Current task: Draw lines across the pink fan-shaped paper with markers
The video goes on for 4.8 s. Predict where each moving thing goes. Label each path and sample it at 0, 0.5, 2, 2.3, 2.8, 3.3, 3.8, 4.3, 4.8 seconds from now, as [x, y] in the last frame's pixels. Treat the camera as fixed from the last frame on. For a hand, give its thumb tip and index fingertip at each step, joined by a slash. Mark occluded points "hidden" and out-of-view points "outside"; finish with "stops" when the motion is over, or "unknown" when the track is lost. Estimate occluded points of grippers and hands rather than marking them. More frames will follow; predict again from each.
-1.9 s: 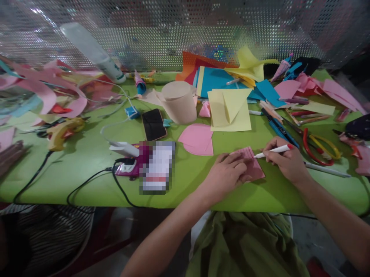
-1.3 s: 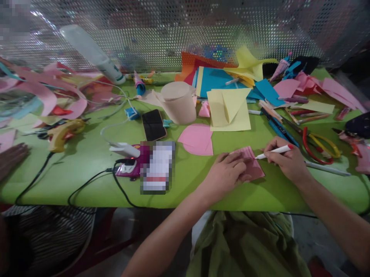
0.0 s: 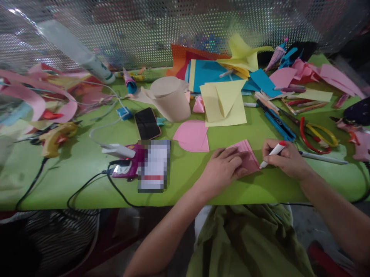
white marker with red end: [273, 155] [267, 138] [265, 141] [267, 144] [267, 145] [268, 147] [270, 153] [271, 157] [263, 139]
left hand: [248, 170]/[241, 169] [247, 171]/[240, 168] [244, 167]/[238, 167] [241, 166]/[240, 161] [241, 166]/[240, 161] [241, 165]/[241, 158] [242, 165]/[240, 164] stops
right hand: [264, 158]/[269, 161] [257, 140]/[257, 139] [256, 140]/[257, 143] [257, 143]/[259, 147] [258, 145]/[260, 149] [259, 147]/[261, 151] [260, 153]/[264, 158] [261, 157]/[268, 162] [253, 139]/[254, 140]

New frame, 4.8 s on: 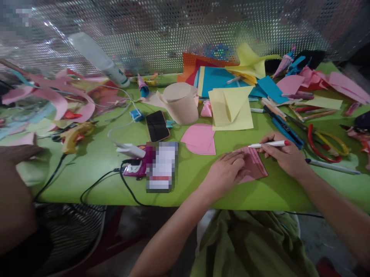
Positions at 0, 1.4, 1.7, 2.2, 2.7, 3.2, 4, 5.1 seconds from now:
white marker with red end: [270, 145] [270, 150] [271, 152] [273, 159] [274, 160] [276, 162] [266, 146] [266, 150]
left hand: [249, 171]/[245, 170] [247, 168]/[244, 168] [248, 168]/[244, 167] [247, 168]/[243, 168] [247, 168]/[243, 169] [247, 168]/[244, 168] [240, 170]/[239, 166] [240, 170]/[239, 165]
right hand: [260, 144]/[261, 145] [260, 150]/[262, 153] [262, 153]/[264, 157] [263, 159]/[267, 164] [265, 161]/[268, 166] [266, 160]/[271, 165] [256, 145]/[257, 146] [257, 148]/[259, 152]

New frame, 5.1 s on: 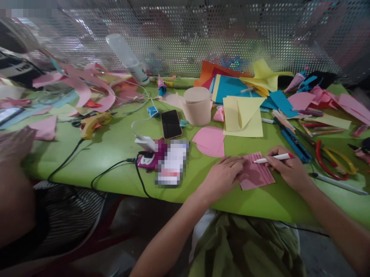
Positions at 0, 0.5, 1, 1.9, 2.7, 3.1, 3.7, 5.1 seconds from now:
white marker with red end: [275, 158] [277, 166] [279, 174] [271, 156] [275, 166] [277, 173] [274, 156] [270, 165]
right hand: [266, 156]/[267, 160] [267, 164]/[269, 169] [267, 173]/[271, 179] [263, 156]/[262, 157] [265, 165]/[266, 168] [264, 172]/[267, 177] [265, 155]/[264, 157] [260, 165]/[263, 169]

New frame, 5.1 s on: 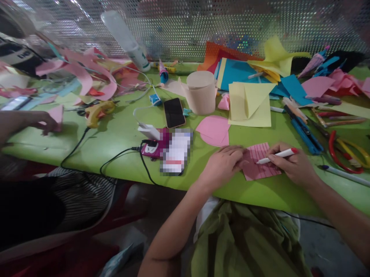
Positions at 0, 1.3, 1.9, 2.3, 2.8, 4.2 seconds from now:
white marker with red end: [277, 156] [272, 145] [273, 153] [275, 161] [274, 168] [269, 154]
left hand: [247, 162]/[245, 158] [248, 163]/[243, 161] [248, 162]/[244, 159] [248, 162]/[245, 159] [248, 162]/[246, 157] [245, 168]/[239, 167]
right hand: [267, 155]/[269, 160] [263, 145]/[263, 146] [262, 152]/[265, 156] [262, 160]/[267, 165] [263, 168]/[267, 173] [258, 152]/[260, 156]

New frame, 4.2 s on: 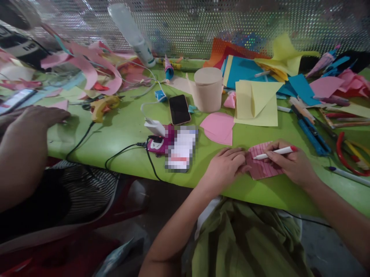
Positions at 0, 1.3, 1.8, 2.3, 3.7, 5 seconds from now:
white marker with red end: [276, 153] [275, 148] [271, 151] [273, 159] [273, 154] [291, 149]
left hand: [251, 167]/[245, 166] [249, 167]/[244, 169] [250, 174]/[244, 175] [251, 173]/[244, 175] [250, 176]/[245, 175] [248, 174]/[244, 176]
right hand: [265, 151]/[266, 155] [267, 146]/[266, 148] [262, 149]/[261, 150] [262, 157]/[265, 163] [263, 152]/[262, 153] [282, 146]/[281, 149]

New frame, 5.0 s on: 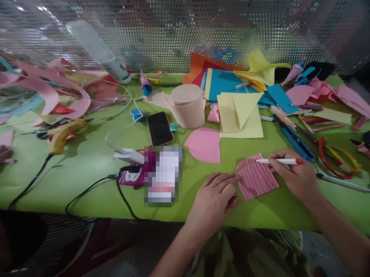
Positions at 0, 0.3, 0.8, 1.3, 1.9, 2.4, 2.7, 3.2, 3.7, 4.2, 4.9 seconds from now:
white marker with red end: [280, 162] [285, 159] [286, 158] [274, 170] [262, 177] [278, 168] [286, 163] [288, 162] [289, 161] [288, 162] [265, 180]
left hand: [241, 196]/[237, 198] [239, 196]/[237, 198] [240, 198]/[236, 199] [244, 202]/[238, 200] [245, 202]/[238, 200] [242, 200]/[236, 201] [241, 199]/[236, 202] [240, 198]/[236, 201] [240, 199]/[236, 201] [253, 219]/[248, 216] [253, 218]/[246, 213]
right hand: [270, 160]/[270, 162] [275, 156]/[275, 159] [276, 155]/[276, 157] [264, 168]/[264, 168] [253, 180]/[250, 177] [267, 168]/[266, 168] [274, 162]/[274, 165] [277, 159]/[278, 164] [278, 159]/[279, 164] [277, 161]/[277, 165] [255, 182]/[251, 181]

